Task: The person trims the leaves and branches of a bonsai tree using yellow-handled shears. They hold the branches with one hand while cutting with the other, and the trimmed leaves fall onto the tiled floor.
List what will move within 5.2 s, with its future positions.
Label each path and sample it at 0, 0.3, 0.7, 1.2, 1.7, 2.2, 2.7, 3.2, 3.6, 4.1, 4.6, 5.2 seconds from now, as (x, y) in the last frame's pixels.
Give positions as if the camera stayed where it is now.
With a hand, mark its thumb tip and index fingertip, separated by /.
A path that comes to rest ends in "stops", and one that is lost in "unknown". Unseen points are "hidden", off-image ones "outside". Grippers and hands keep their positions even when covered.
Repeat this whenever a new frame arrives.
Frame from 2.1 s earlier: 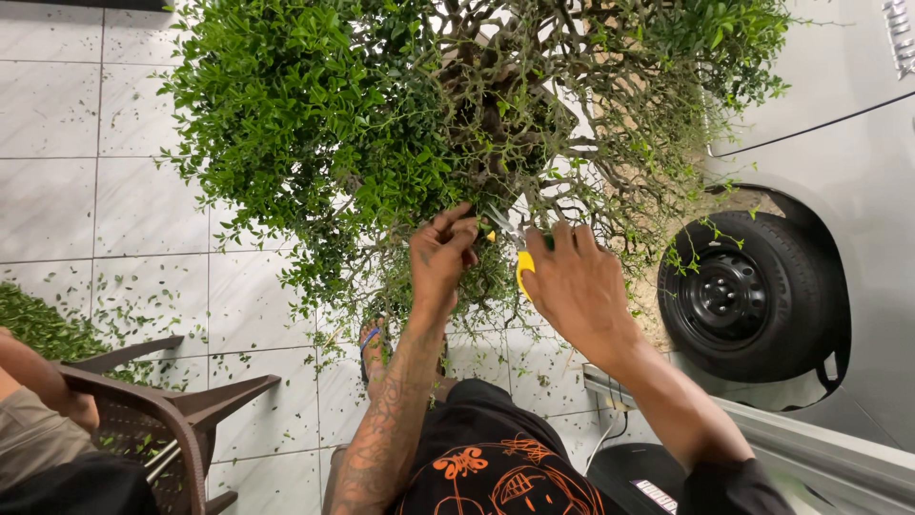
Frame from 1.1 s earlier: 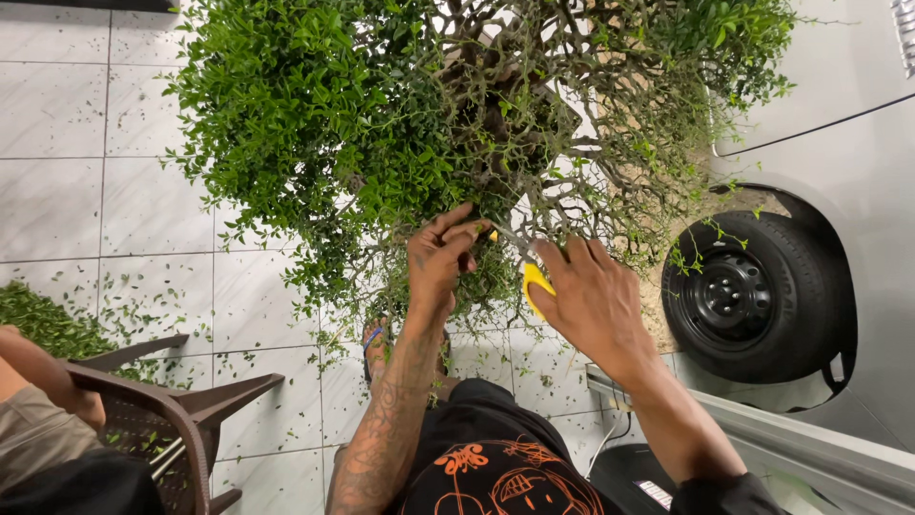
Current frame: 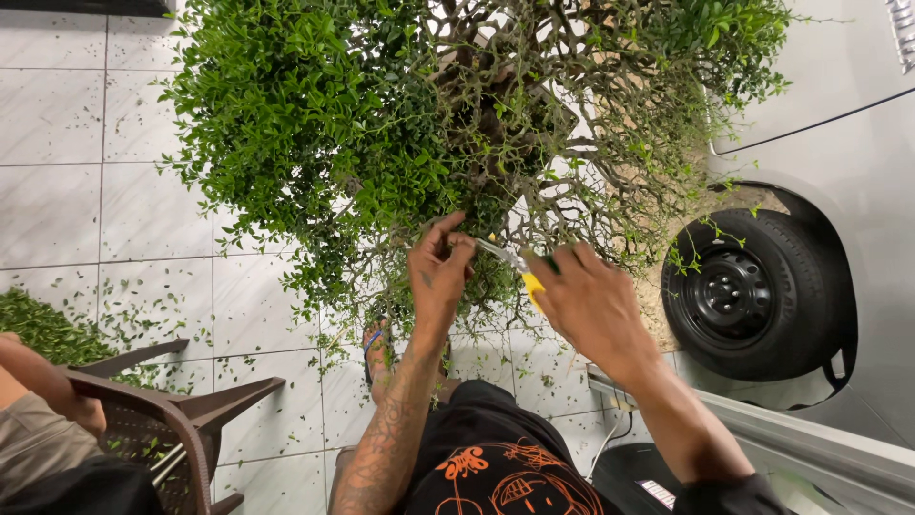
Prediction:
yellow and green handled shears: (525, 273) (586, 262) (541, 263) (533, 256) (524, 255) (522, 253) (524, 250) (523, 256) (522, 251) (510, 244) (512, 237) (519, 265)
left hand: (468, 245)/(460, 221) (484, 241)/(465, 216) (471, 226)/(474, 222) (465, 219)/(468, 221) (466, 222)/(467, 223) (464, 219)/(468, 221) (464, 222)/(468, 223) (465, 222)/(470, 224) (465, 222)/(469, 226) (469, 224)/(473, 222) (466, 229)/(472, 226) (460, 232)/(470, 228)
right hand: (538, 290)/(531, 266) (593, 283)/(590, 248) (549, 279)/(555, 253) (538, 271)/(546, 247) (530, 270)/(540, 244) (529, 273)/(537, 246) (541, 262)/(538, 246) (529, 273)/(538, 247) (540, 263)/(537, 249) (525, 258)/(531, 235) (527, 257)/(531, 238) (525, 281)/(532, 256)

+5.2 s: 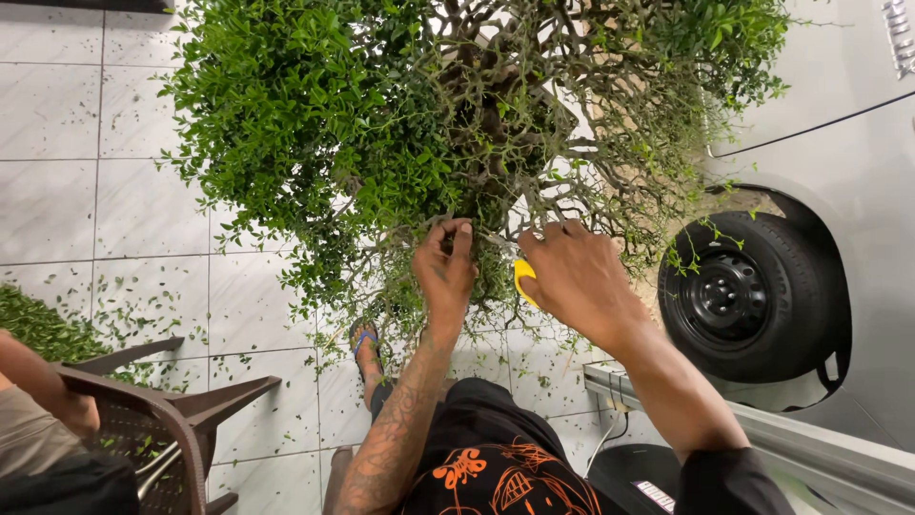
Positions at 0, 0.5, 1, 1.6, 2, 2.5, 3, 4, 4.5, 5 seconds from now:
yellow and green handled shears: (520, 263) (511, 258) (577, 288) (587, 291) (600, 293) (590, 299) (590, 299) (584, 299) (597, 280) (560, 277)
left hand: (462, 230)/(471, 227) (456, 227)/(465, 227) (470, 231)/(474, 230) (477, 241)/(475, 223) (468, 235)/(465, 216) (483, 237)/(471, 217) (472, 227)/(471, 214) (474, 241)/(452, 211) (408, 273)/(406, 262) (438, 217)/(444, 204)
right hand: (526, 279)/(533, 254) (526, 262)/(525, 254) (590, 307)/(582, 280) (599, 309)/(583, 277) (607, 316)/(595, 279) (599, 318)/(586, 283) (599, 319)/(586, 284) (594, 319)/(578, 283) (604, 299)/(596, 262) (563, 303)/(563, 262)

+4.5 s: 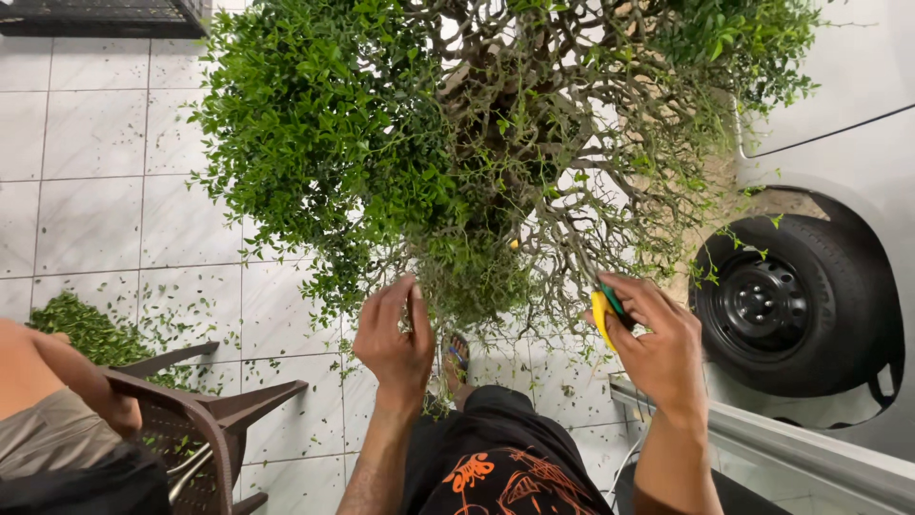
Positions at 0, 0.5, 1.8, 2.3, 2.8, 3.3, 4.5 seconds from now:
yellow and green handled shears: (600, 293) (560, 291) (539, 288) (495, 243) (481, 222) (484, 216) (459, 200)
left hand: (412, 287)/(410, 277) (442, 231)/(448, 218) (423, 191)/(427, 177) (425, 196)/(421, 183) (403, 192)/(385, 163) (409, 207)/(431, 176) (416, 207)/(416, 131)
right hand: (609, 312)/(598, 276) (565, 318)/(563, 277) (543, 313)/(545, 274) (495, 254)/(500, 222) (480, 233)/(492, 203) (485, 232)/(493, 207) (453, 216)/(467, 191)

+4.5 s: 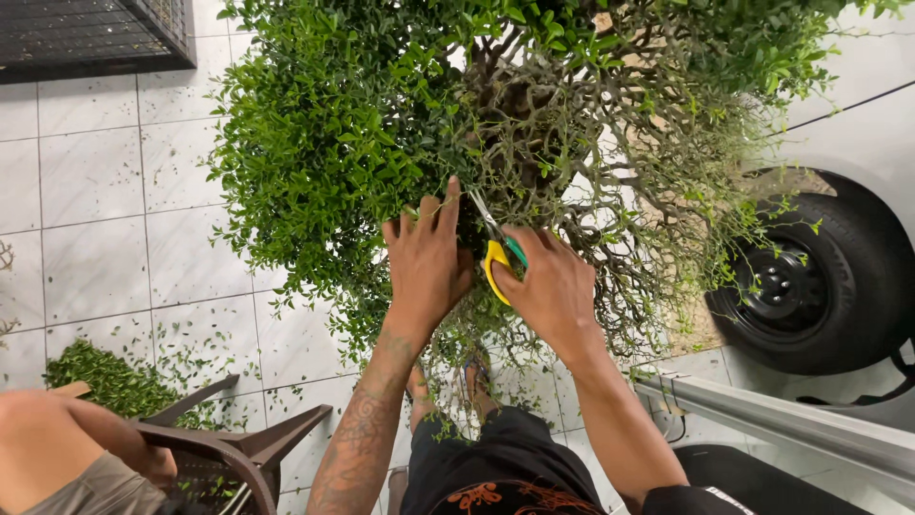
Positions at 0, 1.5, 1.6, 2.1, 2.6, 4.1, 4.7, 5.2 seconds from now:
left hand: (456, 255)/(453, 182) (456, 249)/(452, 172) (454, 248)/(452, 173) (456, 249)/(447, 173) (450, 254)/(445, 180) (454, 250)/(452, 191) (457, 252)/(451, 195) (454, 254)/(460, 201)
right hand: (496, 262)/(506, 234) (491, 269)/(492, 235) (490, 266)/(491, 232) (509, 270)/(502, 239) (512, 230)/(490, 245) (499, 244)/(487, 243) (497, 260)/(487, 254) (517, 239)/(500, 248)

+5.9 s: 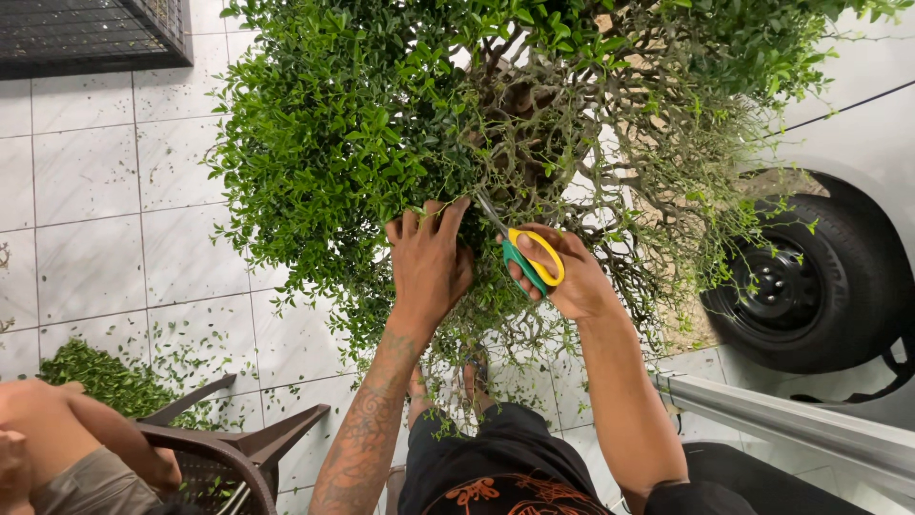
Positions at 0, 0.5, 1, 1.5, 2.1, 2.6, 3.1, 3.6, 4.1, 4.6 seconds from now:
yellow and green handled shears: (512, 239) (506, 244) (509, 233) (498, 222) (496, 224) (503, 242) (500, 239) (495, 241) (503, 246) (497, 235)
right hand: (519, 237)/(507, 245) (512, 248)/(501, 248) (521, 226)/(505, 242) (507, 209)/(490, 232) (507, 219)/(495, 232) (517, 237)/(491, 249) (511, 234)/(491, 240) (499, 245)/(489, 242) (504, 254)/(495, 252) (509, 222)/(493, 248)

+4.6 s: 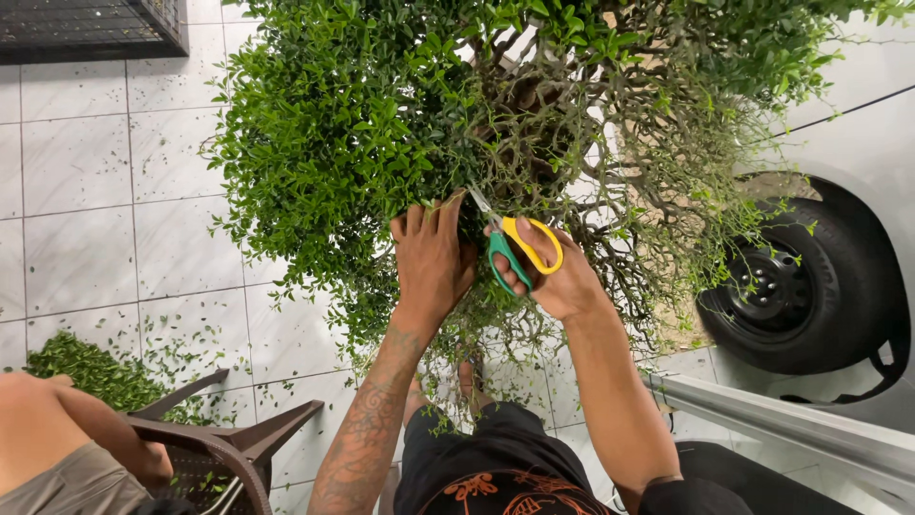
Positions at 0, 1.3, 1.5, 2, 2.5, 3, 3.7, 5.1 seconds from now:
right hand: (515, 217)/(499, 243) (528, 221)/(497, 237) (528, 218)/(485, 229) (522, 216)/(481, 224) (509, 227)/(485, 242) (500, 219)/(481, 237) (497, 212)/(481, 235) (496, 241)/(494, 236)

